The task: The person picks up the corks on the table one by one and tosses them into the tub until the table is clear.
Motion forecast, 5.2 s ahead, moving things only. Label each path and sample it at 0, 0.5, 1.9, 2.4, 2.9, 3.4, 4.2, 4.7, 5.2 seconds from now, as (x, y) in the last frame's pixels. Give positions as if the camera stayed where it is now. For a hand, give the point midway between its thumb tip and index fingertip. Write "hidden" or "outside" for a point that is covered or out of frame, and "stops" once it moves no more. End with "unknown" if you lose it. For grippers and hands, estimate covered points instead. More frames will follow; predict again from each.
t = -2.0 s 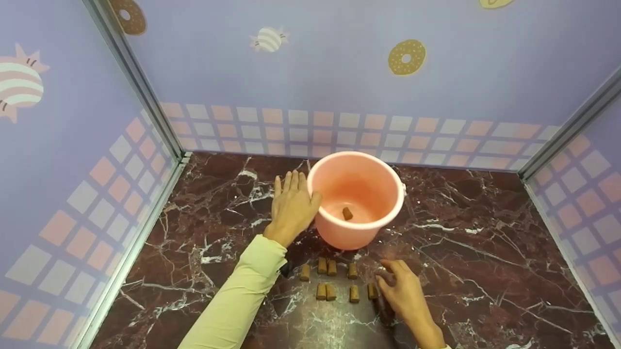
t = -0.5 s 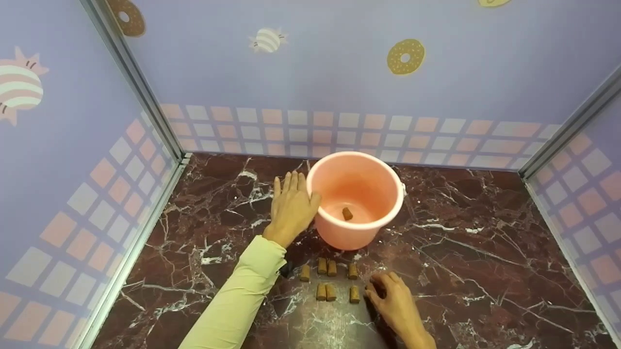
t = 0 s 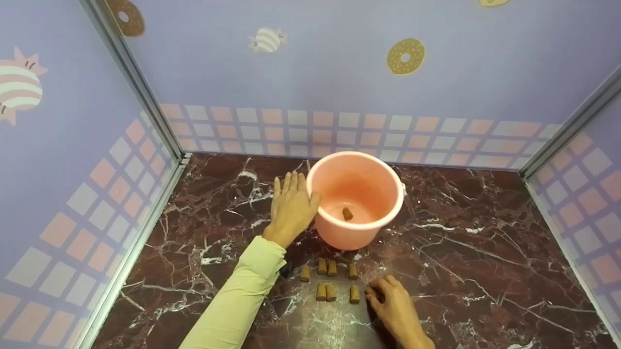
small brown cork: (370, 290) (369, 290) (374, 267) (379, 247) (387, 231) (394, 223) (392, 209) (382, 203) (380, 203)
right hand: (365, 286) (366, 287) (372, 263) (377, 243) (386, 227) (392, 221) (389, 206) (379, 199) (377, 199)

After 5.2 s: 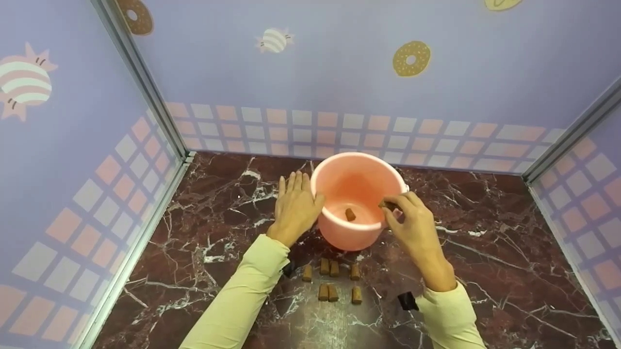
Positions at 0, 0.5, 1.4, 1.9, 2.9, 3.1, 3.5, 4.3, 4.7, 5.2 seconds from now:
right hand: (381, 201) (383, 201) (387, 210) (386, 218) (385, 235) (383, 240) (384, 245) (381, 261) (375, 268) (365, 278)

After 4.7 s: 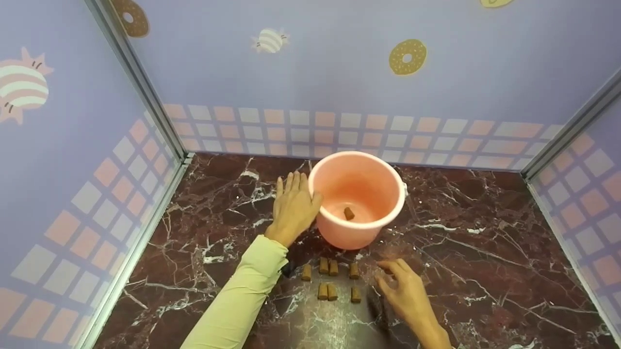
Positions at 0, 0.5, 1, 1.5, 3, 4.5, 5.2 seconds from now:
small brown cork: (355, 294) (355, 294) (355, 294) (355, 294) (353, 290) (356, 281) (364, 265)
right hand: (374, 267) (364, 276) (358, 280) (352, 284) (348, 285) (355, 280) (364, 261)

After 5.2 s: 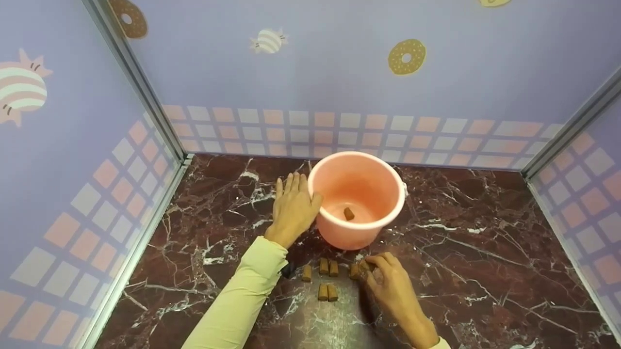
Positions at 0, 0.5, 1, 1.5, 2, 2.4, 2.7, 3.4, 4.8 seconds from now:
small brown cork: (364, 266) (368, 254) (373, 244) (374, 237) (374, 230) (375, 219) (375, 212) (371, 207) hidden
right hand: (364, 262) (369, 250) (373, 242) (375, 234) (374, 227) (375, 217) (375, 210) (369, 204) (372, 204)

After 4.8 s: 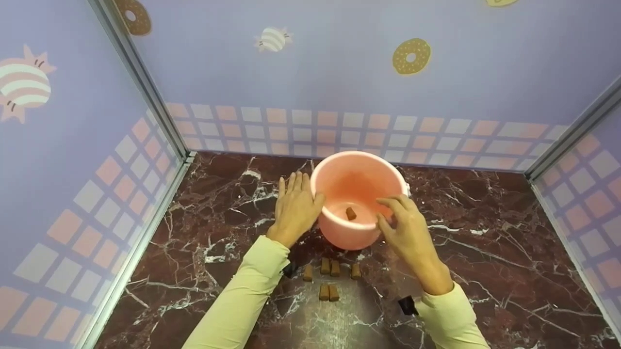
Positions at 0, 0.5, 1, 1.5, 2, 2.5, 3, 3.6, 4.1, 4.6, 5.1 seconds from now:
right hand: (374, 204) (384, 193) (390, 182) (394, 176) stops

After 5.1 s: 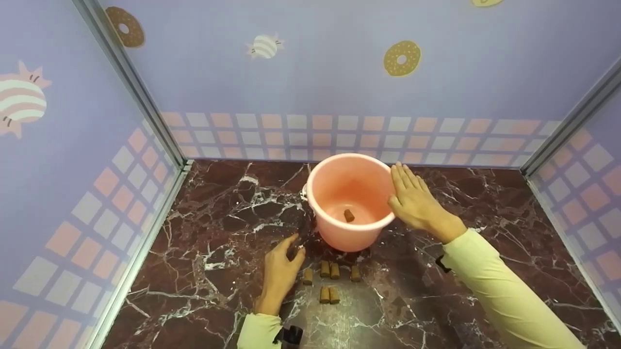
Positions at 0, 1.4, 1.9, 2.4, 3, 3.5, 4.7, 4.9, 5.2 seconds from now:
small brown cork: (308, 276) (308, 276) (307, 273) (306, 272) (305, 273) (305, 272) (304, 265) (303, 261) (303, 252)
left hand: (297, 237) (306, 267) (306, 268) (304, 269) (302, 269) (302, 269) (301, 261) (300, 257) (300, 249)

